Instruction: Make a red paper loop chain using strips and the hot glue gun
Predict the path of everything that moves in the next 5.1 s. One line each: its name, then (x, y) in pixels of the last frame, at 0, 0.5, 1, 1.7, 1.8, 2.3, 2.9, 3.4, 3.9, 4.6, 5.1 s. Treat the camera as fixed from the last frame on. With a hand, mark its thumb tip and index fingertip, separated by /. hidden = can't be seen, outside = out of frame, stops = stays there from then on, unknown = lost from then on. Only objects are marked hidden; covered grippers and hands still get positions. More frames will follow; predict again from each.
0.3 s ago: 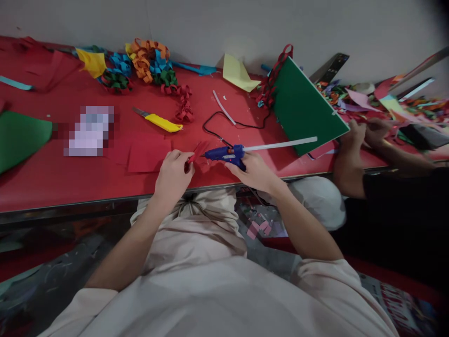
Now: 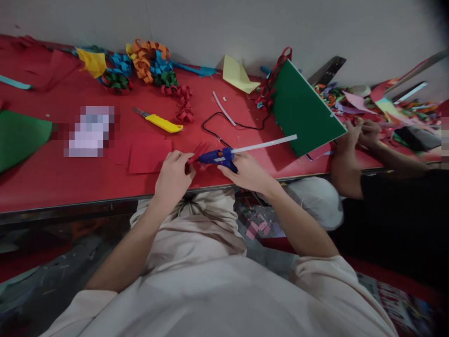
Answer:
blue hot glue gun: (219, 157) (223, 152) (228, 143) (249, 145) stops
narrow folded red paper strip: (196, 154) (196, 153) (199, 153) (204, 164) (209, 170) (203, 177) (203, 183) (205, 187) (203, 186) (197, 179) (196, 172)
left hand: (189, 166)/(194, 155) (190, 166)/(195, 156) (189, 165)/(195, 156) (185, 169)/(193, 167) (185, 172)/(194, 170) (181, 177)/(184, 171) (180, 183)/(185, 179) (197, 186)/(194, 183) (194, 189)/(194, 188) (191, 178)/(196, 178) (189, 171)/(188, 171)
right hand: (218, 166)/(222, 165) (221, 160)/(224, 159) (227, 150)/(231, 151) (278, 173)/(268, 170) (248, 179)/(242, 173) (226, 178)/(218, 176) (225, 185)/(218, 183) (223, 190)/(215, 189) (215, 187)/(209, 182) (204, 177)/(198, 180) (207, 170)/(204, 170)

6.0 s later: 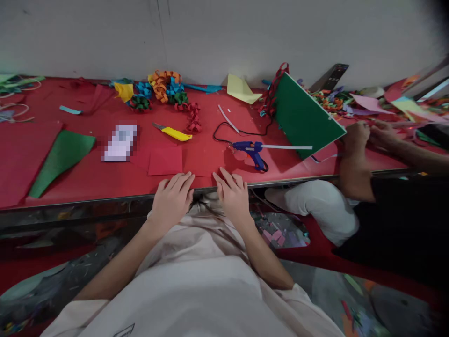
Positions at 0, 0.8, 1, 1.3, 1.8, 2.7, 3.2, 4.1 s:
narrow folded red paper strip: (203, 177) (206, 183) (206, 187) (204, 190) (191, 181) (202, 138) stops
red paper square: (166, 161) (166, 161) (166, 161) (166, 161) (166, 161) (169, 174) (195, 179) (198, 171)
left hand: (191, 190)/(196, 176) (196, 184)/(196, 179) (200, 187)/(199, 188) (201, 193)/(201, 195) (169, 172)/(170, 174) (159, 169)/(158, 166) (187, 169)/(188, 164) (190, 158)/(191, 152)
right hand: (218, 183)/(214, 173) (216, 183)/(219, 184) (214, 187)/(213, 184) (207, 188)/(207, 192) (210, 182)/(205, 183) (198, 168)/(193, 155) (207, 167)/(202, 164) (207, 159)/(204, 160)

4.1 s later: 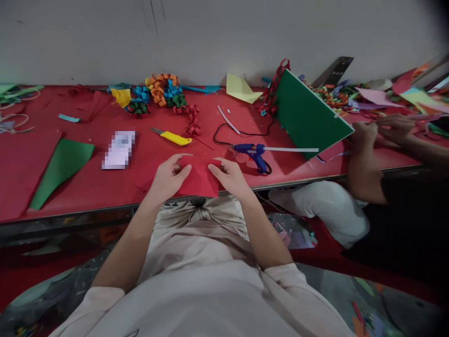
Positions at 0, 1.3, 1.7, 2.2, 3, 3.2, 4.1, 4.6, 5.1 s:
red paper square: (199, 177) (196, 160) (195, 167) (192, 166) (193, 167) (193, 163) (192, 160) (189, 159) (194, 158)
left hand: (189, 165)/(191, 158) (196, 151)/(194, 150) (194, 154)/(192, 155) (188, 151)/(191, 154) (188, 154)/(189, 154) (184, 150)/(190, 147) (188, 167)/(188, 166) (189, 165)/(180, 148) (193, 161)/(188, 161)
right hand: (208, 166)/(204, 166) (201, 153)/(199, 151) (196, 152)/(195, 155) (199, 154)/(196, 154) (197, 157)/(196, 159) (200, 154)/(197, 154) (198, 156)/(196, 156) (205, 152)/(195, 153) (200, 160)/(201, 148)

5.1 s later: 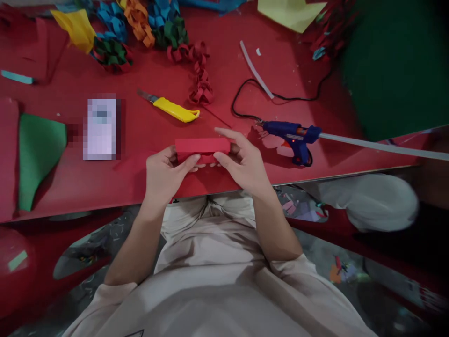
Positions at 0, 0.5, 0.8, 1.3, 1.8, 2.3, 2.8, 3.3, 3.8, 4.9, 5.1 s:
red paper square: (203, 149) (202, 152) (204, 156) (201, 158) (205, 163) (208, 162) (208, 157) (208, 157) (208, 167) (223, 176) (217, 184)
left hand: (202, 154)/(195, 148) (199, 156)/(194, 149) (202, 161)/(195, 150) (196, 154)/(192, 152) (200, 155)/(199, 155) (212, 169)/(200, 147) (203, 159)/(195, 159) (203, 157)/(199, 155) (197, 163)/(202, 162) (211, 187)/(224, 173) (217, 194)/(221, 170)
right hand: (212, 154)/(213, 129) (211, 159)/(208, 137) (213, 153)/(210, 141) (209, 159)/(208, 144) (209, 157)/(208, 155) (221, 148)/(217, 155) (216, 163)/(218, 154) (215, 161)/(219, 159) (225, 165)/(211, 163) (232, 170)/(223, 160) (220, 186)/(211, 164)

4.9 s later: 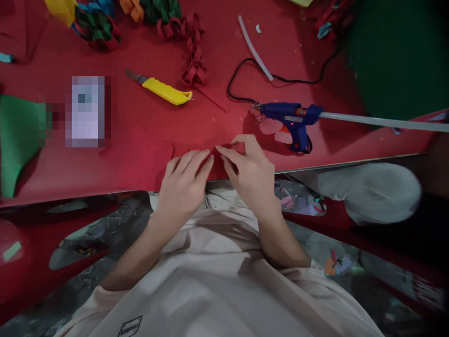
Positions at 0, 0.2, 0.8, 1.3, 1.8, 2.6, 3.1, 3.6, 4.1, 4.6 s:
red paper square: (216, 163) (210, 171) (213, 163) (211, 163) (208, 165) (206, 162) (204, 163) (209, 162) (207, 156) (208, 156)
left hand: (204, 174)/(217, 159) (210, 182)/(215, 157) (202, 162)/(205, 154) (202, 153)/(206, 149) (201, 153)/(201, 149) (205, 156)/(203, 153) (200, 153)/(205, 151) (204, 174)/(207, 164) (206, 158)/(196, 137) (205, 156)/(197, 144)
right hand: (226, 156)/(217, 146) (213, 173)/(204, 150) (229, 160)/(222, 159) (221, 157)/(217, 151) (219, 159)/(208, 154) (214, 155)/(207, 156) (212, 156)/(209, 158) (218, 148)/(215, 153) (213, 162)/(210, 150) (216, 159)/(211, 150)

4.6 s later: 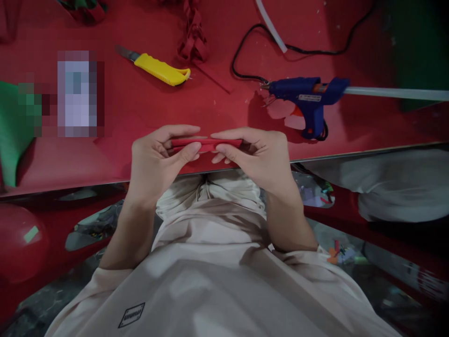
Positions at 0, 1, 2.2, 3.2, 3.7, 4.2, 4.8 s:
red paper square: (207, 144) (207, 139) (209, 149) (206, 157) (199, 154) (192, 154) (211, 148)
left hand: (203, 144)/(195, 130) (201, 134)/(198, 132) (207, 147)/(208, 146) (204, 158)/(203, 142) (187, 167)/(182, 148) (176, 158)/(179, 153) (196, 149)/(207, 142)
right hand: (215, 147)/(210, 137) (212, 136)/(208, 134) (215, 143)/(208, 148) (212, 157)/(205, 140) (222, 152)/(213, 135) (212, 150)/(203, 139) (226, 156)/(212, 144)

